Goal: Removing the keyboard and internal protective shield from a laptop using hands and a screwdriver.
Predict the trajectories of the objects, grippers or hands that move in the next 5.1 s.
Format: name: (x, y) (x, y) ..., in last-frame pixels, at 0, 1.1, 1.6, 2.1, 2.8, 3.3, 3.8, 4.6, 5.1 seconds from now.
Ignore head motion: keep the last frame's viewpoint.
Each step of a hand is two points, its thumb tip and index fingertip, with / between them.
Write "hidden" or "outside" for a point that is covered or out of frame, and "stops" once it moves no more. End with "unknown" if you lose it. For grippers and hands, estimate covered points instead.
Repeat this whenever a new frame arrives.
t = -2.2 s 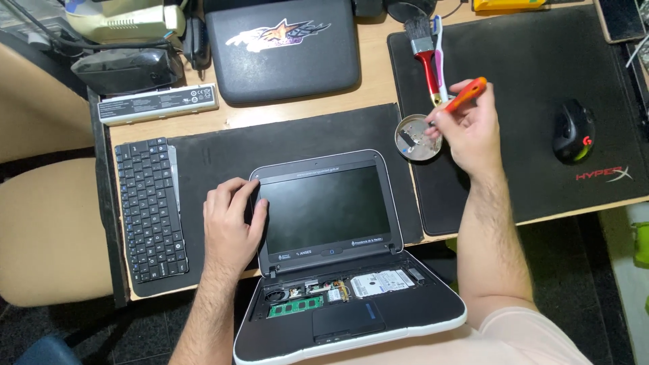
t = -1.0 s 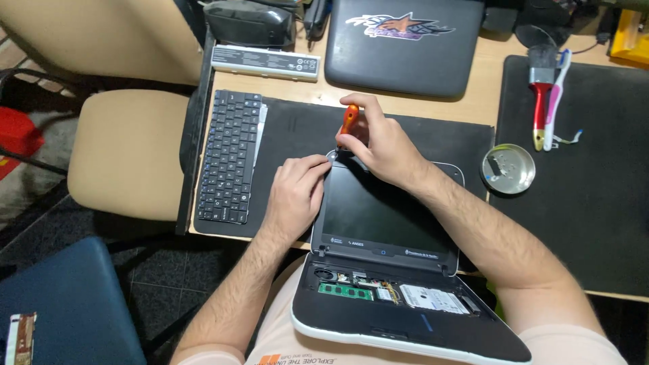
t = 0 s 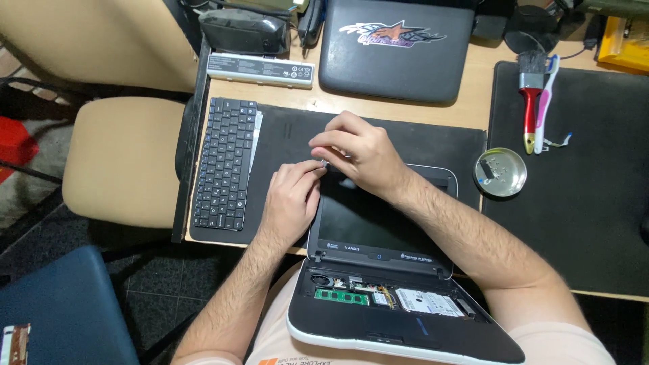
orange-red screwdriver: (327, 157) (331, 141) (325, 145) (327, 147) (327, 143) (332, 135) (499, 145) (503, 233) (465, 265)
right hand: (315, 147)/(311, 142) (320, 143)/(324, 131) (324, 135)/(317, 141) (325, 131)/(315, 129) (331, 126)/(313, 130) (324, 134)/(322, 126) (474, 147)/(484, 135) (468, 235)/(490, 221) (448, 268)/(468, 250)

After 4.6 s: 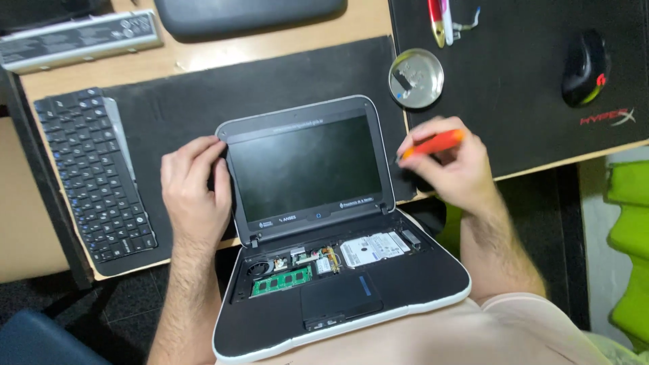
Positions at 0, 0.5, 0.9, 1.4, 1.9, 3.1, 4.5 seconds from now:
orange-red screwdriver: (428, 147) (400, 193) (400, 194) (395, 203) (396, 204) (394, 214) (401, 212)
left hand: (218, 156)/(225, 144) (217, 156)/(224, 144) (218, 156)/(225, 143) (222, 161)/(226, 149) (227, 194)/(229, 183) (228, 188)/(229, 183) (235, 189)/(232, 191)
right hand: (395, 161)/(413, 139) (387, 202)/(399, 177) (388, 202)/(397, 179) (386, 209)/(388, 192) (387, 210)/(392, 196) (412, 231)/(391, 219) (402, 224)/(385, 217)

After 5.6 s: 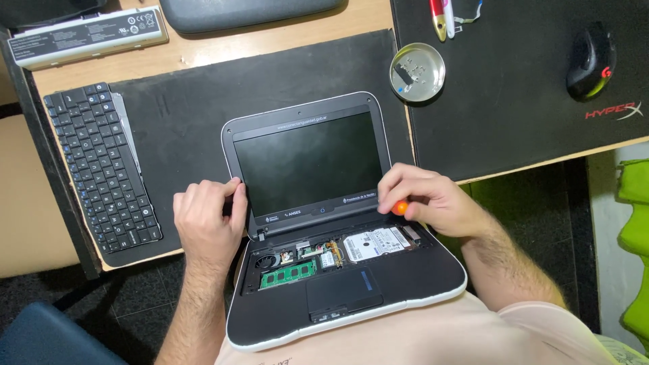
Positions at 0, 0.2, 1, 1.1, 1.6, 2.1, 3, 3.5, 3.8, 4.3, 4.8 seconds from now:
orange-red screwdriver: (399, 207) (402, 207) (397, 194) (399, 190) (399, 189) (397, 202) (393, 196) (398, 185) (397, 191) (401, 209) (397, 200)
right hand: (403, 214)/(380, 211) (416, 230)/(393, 193) (394, 204)/(385, 191) (397, 199)/(383, 187) (399, 195)/(383, 184) (412, 204)/(378, 193) (389, 205)/(375, 194) (403, 188)/(379, 178) (400, 200)/(377, 189) (404, 230)/(393, 197) (405, 203)/(383, 201)

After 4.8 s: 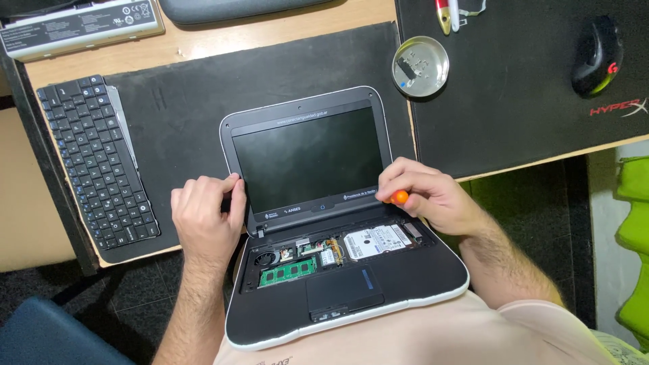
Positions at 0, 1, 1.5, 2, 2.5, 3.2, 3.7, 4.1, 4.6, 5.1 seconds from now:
orange-red screwdriver: (399, 198) (396, 179) (398, 180) (399, 208) (402, 206) (399, 198) (402, 183) (410, 172) stops
right hand: (407, 201)/(384, 199) (387, 185)/(380, 168) (389, 188)/(384, 172) (397, 225)/(388, 192) (407, 221)/(396, 202) (393, 211)/(387, 196) (405, 187)/(392, 174) (394, 180)/(400, 170) stops

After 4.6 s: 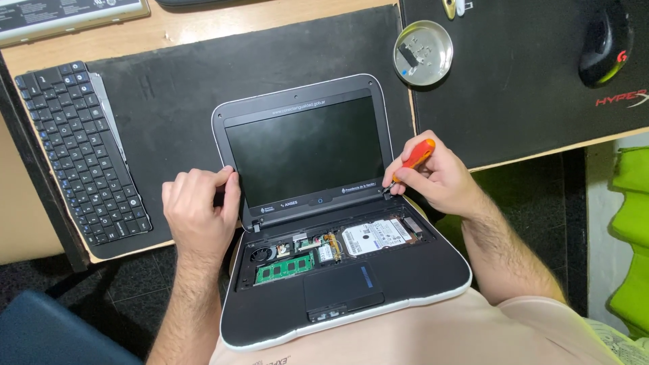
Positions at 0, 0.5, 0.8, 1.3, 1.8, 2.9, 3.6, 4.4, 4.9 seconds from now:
orange-red screwdriver: (413, 161) (412, 162) (414, 165) (408, 187) (383, 191) hidden (393, 185) (412, 164) (412, 159)
right hand: (397, 171)/(402, 160) (396, 172)/(402, 160) (396, 175)/(404, 163) (394, 195)/(397, 188) (384, 196)/(386, 187) (387, 206)/(383, 194) (376, 200)/(372, 182) (394, 170)/(401, 161) (397, 165)/(403, 156)

